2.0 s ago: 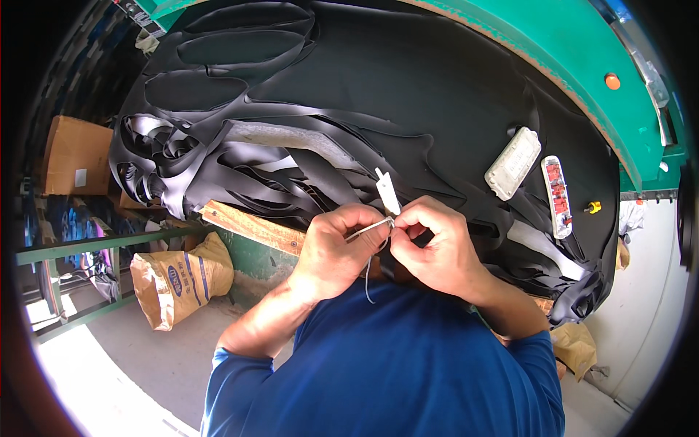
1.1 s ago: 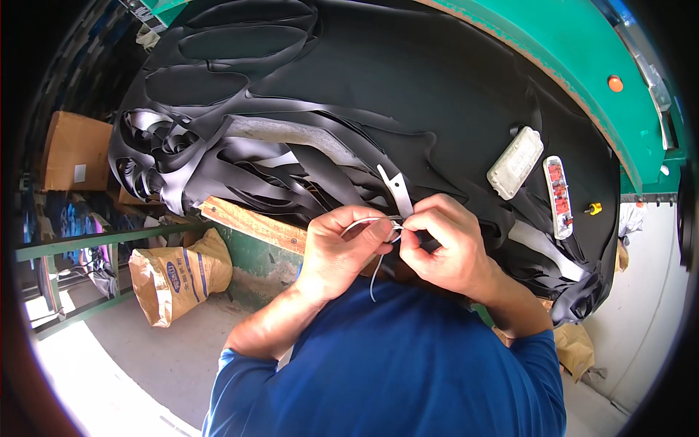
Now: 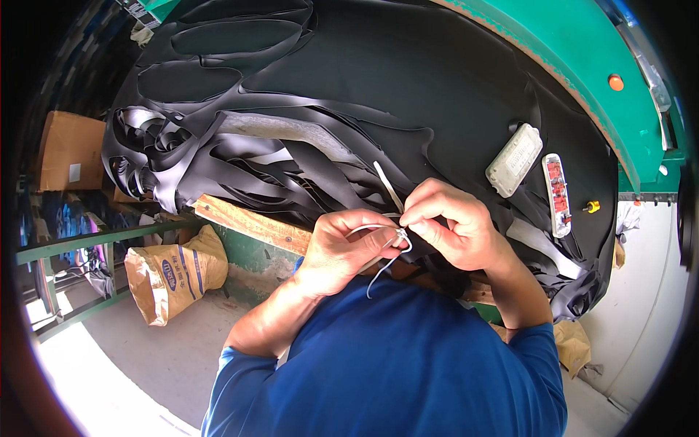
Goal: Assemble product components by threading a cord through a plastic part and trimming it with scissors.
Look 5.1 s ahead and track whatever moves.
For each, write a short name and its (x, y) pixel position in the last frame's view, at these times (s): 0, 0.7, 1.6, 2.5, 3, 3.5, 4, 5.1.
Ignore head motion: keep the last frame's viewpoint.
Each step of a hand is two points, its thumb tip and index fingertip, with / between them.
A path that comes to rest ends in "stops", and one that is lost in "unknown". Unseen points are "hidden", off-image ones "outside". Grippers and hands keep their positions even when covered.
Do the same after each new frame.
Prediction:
white electrical cord: (398, 235) (394, 233) (359, 199) (380, 206) (379, 205) (373, 220) (367, 204) (384, 213)
flat metal blade: (389, 188) (387, 187) (371, 244) stops
left hand: (391, 231)/(398, 229) (384, 229)/(391, 229) (350, 206)/(350, 200) (372, 210)/(376, 201) (378, 210)/(376, 205) (367, 202)/(368, 212) (332, 197)/(347, 214) (319, 210)/(306, 198)
right hand: (415, 222)/(410, 221) (422, 214)/(418, 209) (383, 231)/(380, 225) (393, 203)/(394, 203) (390, 204)/(391, 204) (378, 210)/(380, 213) (411, 193)/(404, 199) (435, 175)/(425, 183)

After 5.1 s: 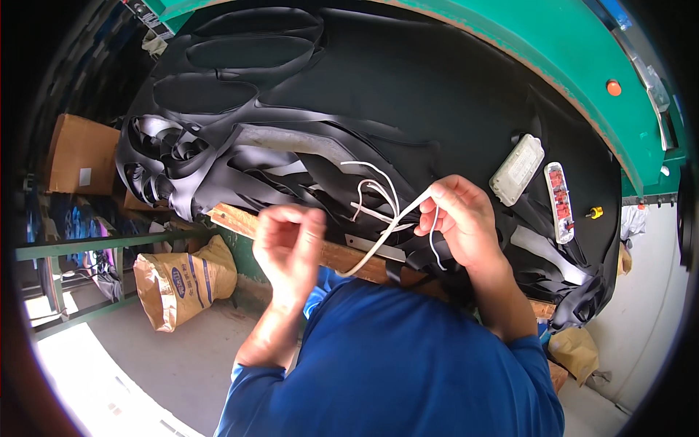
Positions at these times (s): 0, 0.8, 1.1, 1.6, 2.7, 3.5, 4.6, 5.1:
white electrical cord: (393, 223) (360, 166) (424, 146) (473, 151) (484, 191) stops
flat metal blade: (376, 248) (367, 250) (425, 249) (527, 242) (522, 182) (515, 197) (513, 188) (504, 183)
left hand: (332, 220)/(320, 209) (366, 183)/(358, 176) (431, 160)/(410, 137) (482, 145)/(467, 135) (475, 168)/(477, 176) (473, 188)/(480, 186) (480, 197)/(484, 190) (477, 198)/(479, 190)
right hand: (441, 187)/(431, 195) (388, 252)/(387, 242) (385, 244)/(383, 237) (507, 241)/(509, 241) (510, 204)/(511, 197) (505, 221)/(517, 211) (501, 210)/(512, 200) (493, 211)/(503, 202)

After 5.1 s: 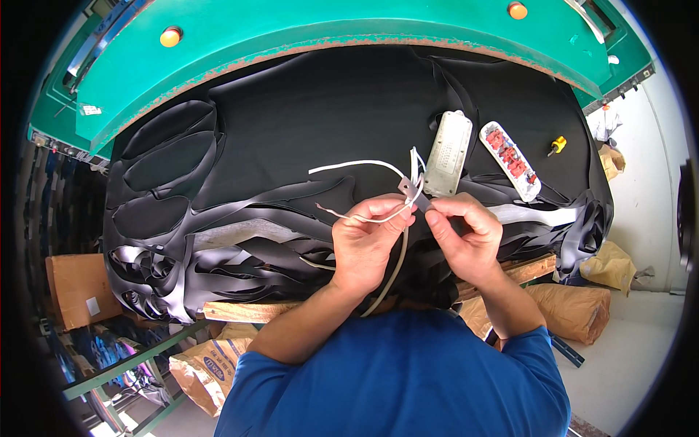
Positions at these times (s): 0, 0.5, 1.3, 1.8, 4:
white electrical cord: (410, 205) (408, 212) (405, 211) (407, 211) (396, 195)
flat metal blade: (416, 197) (414, 197) (411, 196) (410, 195) (421, 138)
left hand: (406, 214)/(406, 204) (405, 215)/(405, 206) (401, 212)/(402, 207) (406, 217)/(404, 210) (390, 199)/(392, 190)
right hand: (430, 217)/(435, 205) (424, 222)/(427, 211) (419, 221)/(423, 212) (420, 221)/(424, 212) (429, 161)/(436, 158)

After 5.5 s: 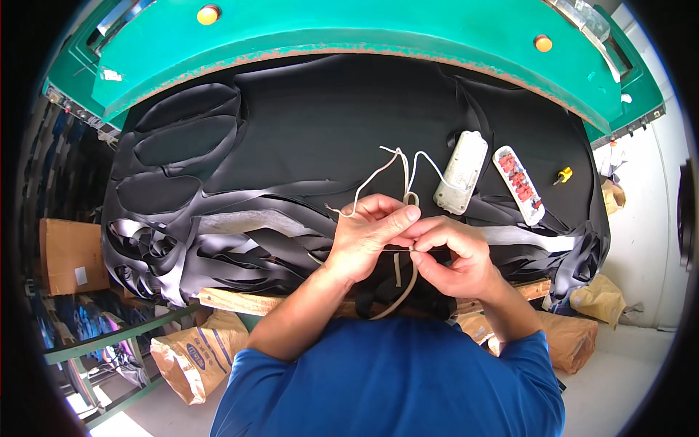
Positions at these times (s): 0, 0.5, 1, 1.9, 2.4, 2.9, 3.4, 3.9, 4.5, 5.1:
white electrical cord: (411, 203) (417, 216) (418, 223) (414, 224) (416, 227) (417, 222) (407, 216) (406, 214) (411, 221) (413, 223)
flat metal blade: (400, 250) (431, 205) (422, 219) (419, 209) (417, 210) (420, 192) (431, 195) (415, 198) stops
left hand: (409, 208)/(409, 211) (412, 226)/(415, 227) (418, 231)/(418, 232) (414, 233)/(413, 235) (418, 235)/(414, 237) (415, 233)/(416, 225) (416, 224)/(410, 225) (410, 221)/(407, 224) stops
right hand: (420, 253)/(421, 248) (446, 223)/(449, 216) (437, 218)/(437, 215) (440, 211)/(440, 207) (435, 213)/(435, 209) (437, 200)/(435, 202) (442, 210)/(430, 221) (430, 207)/(427, 207) (430, 205)/(431, 203) (432, 207)/(432, 204)

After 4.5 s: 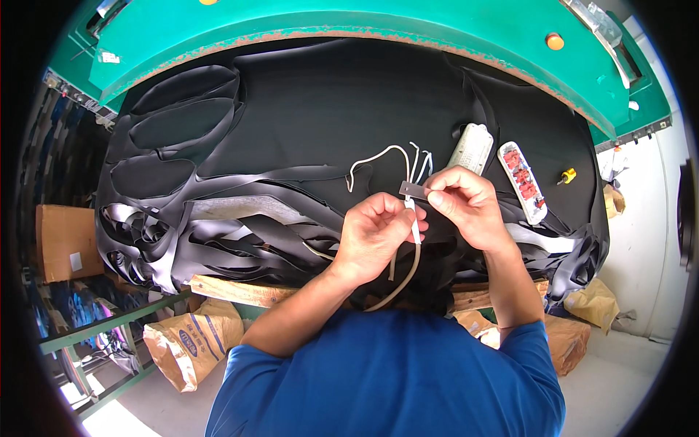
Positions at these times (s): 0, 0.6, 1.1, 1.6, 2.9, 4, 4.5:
white electrical cord: (412, 213) (415, 215) (418, 216) (415, 212) (413, 219) (417, 220) (340, 196)
flat metal blade: (415, 191) (418, 194) (415, 196) (420, 198) (418, 208) (426, 214) (395, 239)
left hand: (409, 212)/(410, 217) (411, 212)/(411, 219) (415, 216)/(417, 219) (416, 217)/(415, 219) (417, 225)/(415, 217) (424, 225)/(420, 210) (333, 166)/(340, 166)
right hand: (433, 197)/(434, 195) (434, 199)/(435, 197) (434, 205)/(432, 203) (426, 213)/(430, 208) (430, 218)/(431, 214) (436, 228)/(439, 224) (406, 253)/(407, 244)

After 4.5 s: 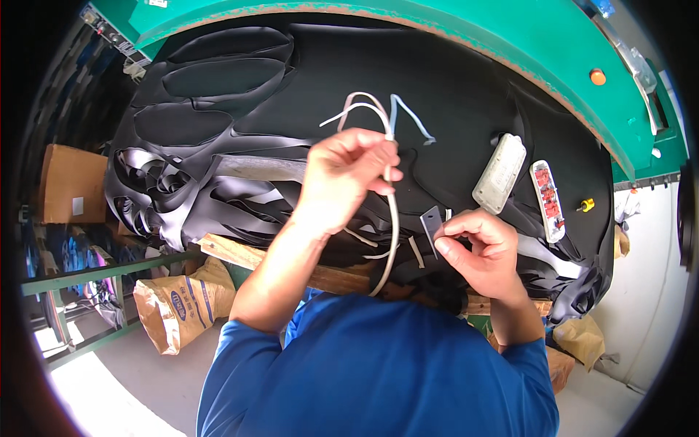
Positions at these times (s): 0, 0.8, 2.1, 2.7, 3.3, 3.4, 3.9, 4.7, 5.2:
white electrical cord: (389, 175) (252, 200) (327, 210) (316, 223) (336, 220) (330, 227) (289, 242) (315, 228) (318, 224)
flat metal blade: (434, 227) hidden hidden hidden hidden hidden (400, 130) (481, 112) (465, 133)
white cord sheath scraps: (416, 251) (416, 251) (418, 238) (363, 251) (386, 244) (380, 244) (398, 184) (482, 141) (480, 175)
left hand: (388, 144)/(393, 145) (228, 196)/(253, 182) (354, 226)/(358, 222) (339, 230)/(351, 224) (353, 240)/(366, 222) (349, 247)/(360, 225) (311, 250)/(321, 229) (334, 238)/(349, 224) (336, 235)/(351, 222)
right hand: (441, 244)/(445, 234) (360, 273)/(357, 268) (420, 247)/(417, 232) (389, 261)/(387, 255) (380, 237)/(383, 227) (376, 237)/(378, 227) (411, 169)/(405, 142) (492, 121)/(473, 107) (478, 136)/(460, 125)

